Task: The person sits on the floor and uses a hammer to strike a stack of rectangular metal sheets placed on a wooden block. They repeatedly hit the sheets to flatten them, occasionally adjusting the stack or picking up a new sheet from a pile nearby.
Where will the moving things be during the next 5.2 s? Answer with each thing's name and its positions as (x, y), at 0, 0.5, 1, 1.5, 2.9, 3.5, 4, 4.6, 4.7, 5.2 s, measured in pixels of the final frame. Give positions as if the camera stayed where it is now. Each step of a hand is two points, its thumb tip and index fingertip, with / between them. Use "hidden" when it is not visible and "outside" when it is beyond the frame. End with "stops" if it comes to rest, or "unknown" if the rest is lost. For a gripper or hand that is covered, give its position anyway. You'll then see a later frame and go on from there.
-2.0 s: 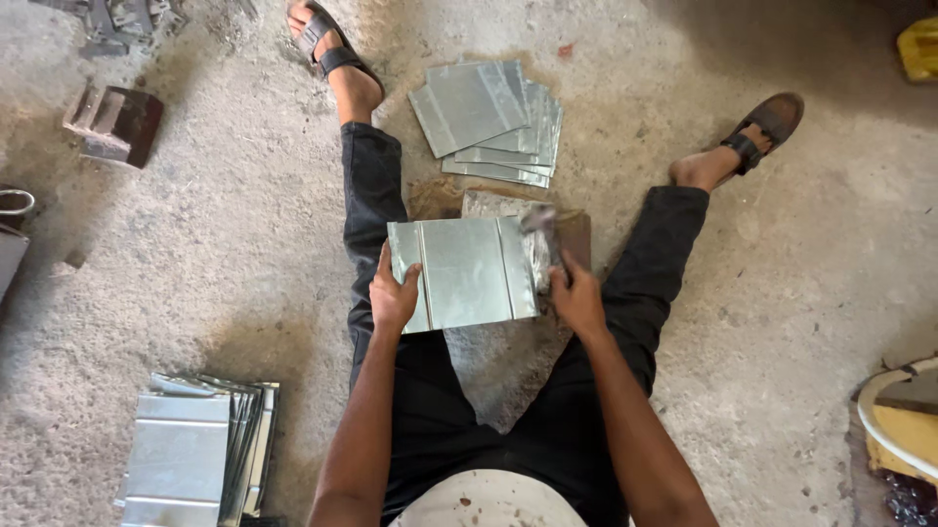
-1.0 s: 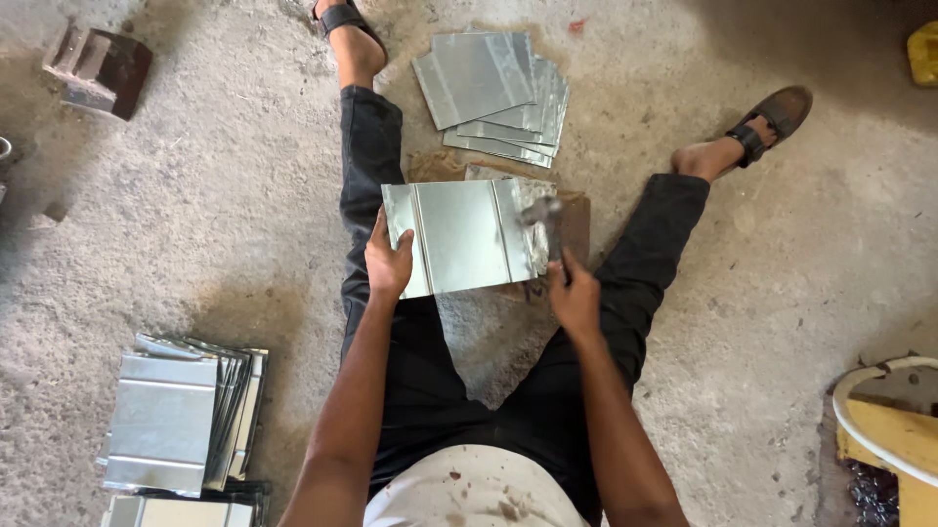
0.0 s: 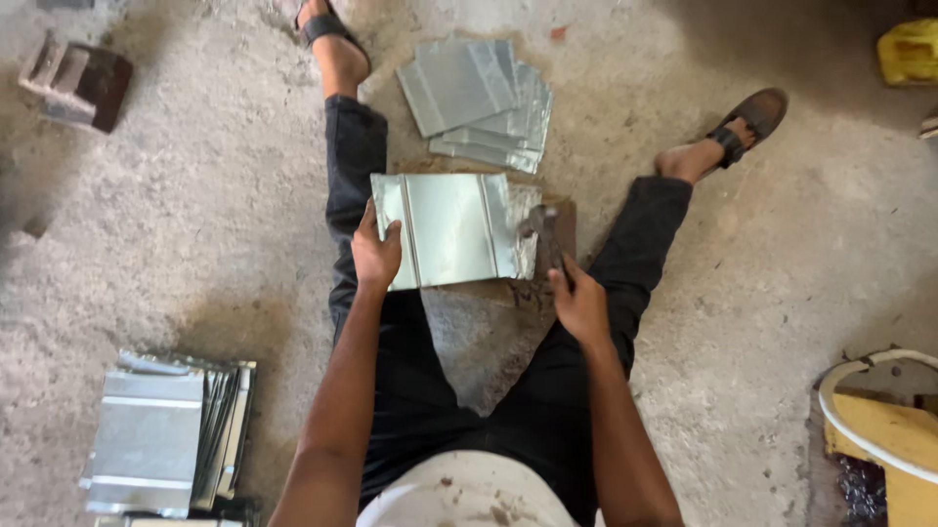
ribbed rectangular metal sheet: (444, 230) (446, 224) (444, 222) (450, 220) (474, 206) (477, 202) (479, 200) (471, 198) (476, 198) (473, 191)
hammer: (555, 246) (566, 254) (549, 249) (564, 258) (571, 331) (531, 300) (528, 292) (591, 280) (791, 374) (572, 278)
left hand: (396, 221)/(376, 193) (398, 216)/(381, 190) (396, 213)/(383, 186) (400, 213)/(385, 186) (455, 212)/(401, 192) (454, 205)/(406, 203) (451, 208)/(413, 174) (483, 196)/(477, 165) stops
right hand: (555, 270)/(569, 254) (554, 279)/(571, 259) (551, 276)/(563, 257) (565, 297)/(572, 270) (562, 342)/(571, 322) (527, 337)/(528, 351) (526, 325)/(527, 342) (575, 318)/(564, 328) (685, 360)/(645, 327) (581, 310)/(563, 331)

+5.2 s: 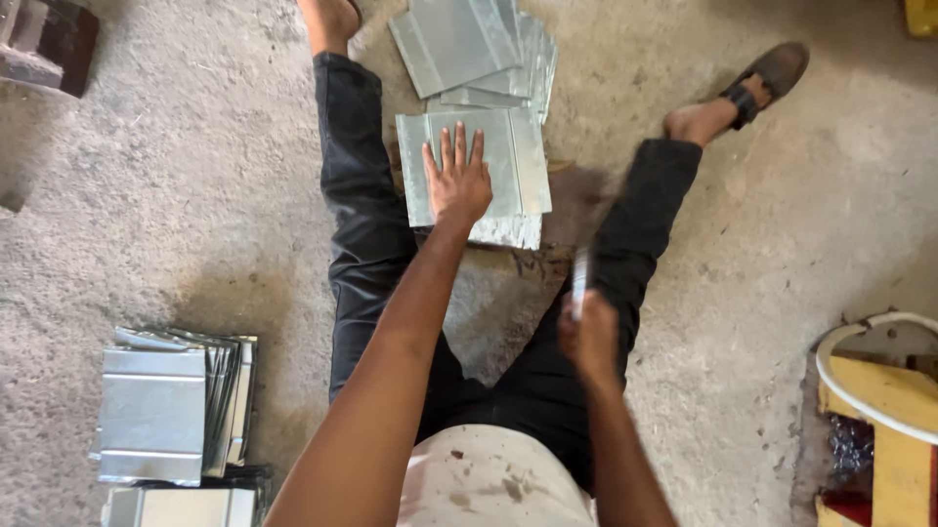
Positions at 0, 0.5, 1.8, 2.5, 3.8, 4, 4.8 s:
ribbed rectangular metal sheet: (473, 165) (472, 170) (473, 176) (477, 180) (477, 188) stops
hammer: (582, 263) (564, 271) (629, 275) (603, 265) (798, 405) (543, 250) (574, 231)
right hand: (592, 298)/(571, 317) (562, 303)/(560, 307) (603, 304)/(592, 295) (584, 297)/(577, 298) (672, 366)/(647, 329) (552, 293)/(547, 313) (586, 282)/(575, 301)

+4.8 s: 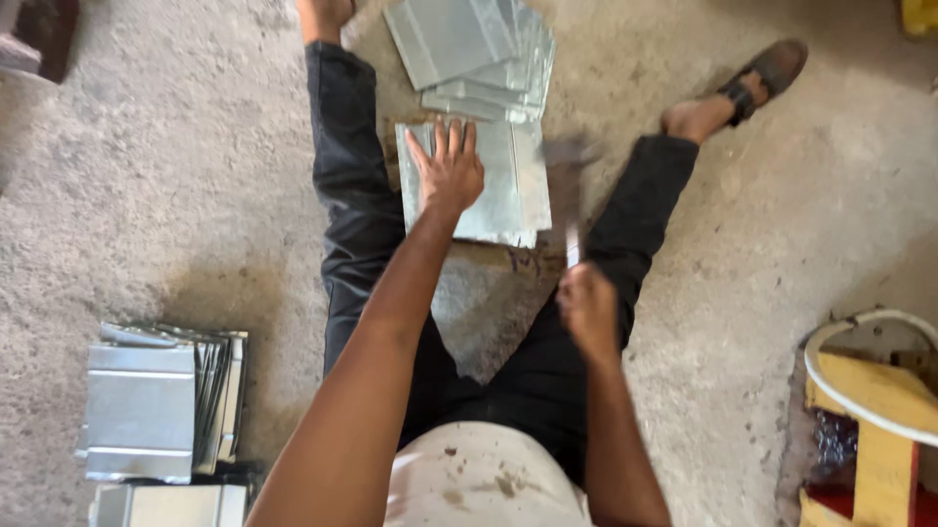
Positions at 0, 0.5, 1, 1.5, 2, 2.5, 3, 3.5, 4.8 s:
ribbed rectangular metal sheet: (473, 177) (474, 179) (477, 187) (477, 188) (475, 191) (479, 193) (476, 194) (478, 192) (478, 204)
hammer: (572, 220) (549, 237) (791, 392) (822, 267) (576, 208) (540, 232) (793, 368) (791, 257) (796, 207)
left hand: (475, 160)/(467, 123) (477, 159)/(470, 124) (479, 168)/(472, 129) (478, 171)/(471, 131) (478, 173)/(471, 134) (482, 173)/(474, 133) (479, 173)/(471, 135) (481, 176)/(472, 136) (480, 190)/(470, 149)
right hand: (582, 271)/(571, 290) (561, 278)/(559, 283) (681, 346)/(654, 305) (733, 302)/(687, 280) (594, 268)/(570, 282) (564, 274)/(557, 285) (654, 313)/(637, 286) (703, 299)/(659, 280) (711, 281)/(665, 271)

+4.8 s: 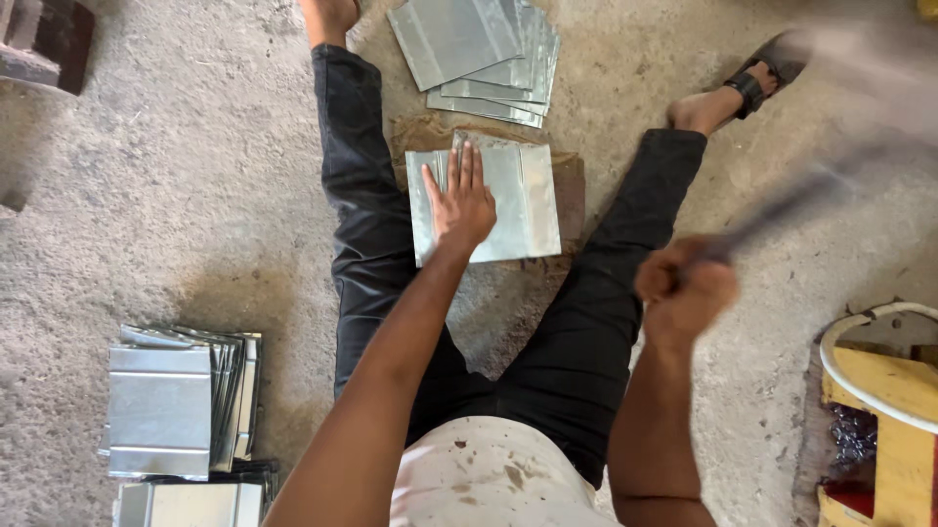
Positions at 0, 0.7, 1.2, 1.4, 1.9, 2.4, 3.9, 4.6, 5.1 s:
hammer: (799, 195) (838, 282) (625, 190) (846, 326) (636, 183) (546, 211) (687, 151) (627, 148) (540, 199)
right hand: (714, 272)/(668, 264) (752, 300)/(709, 274) (627, 262)/(605, 274) (764, 336)/(716, 291) (637, 256)/(609, 270) (558, 254)/(554, 267) (653, 233)/(628, 251) (622, 230)/(601, 249) (554, 243)/(555, 262)

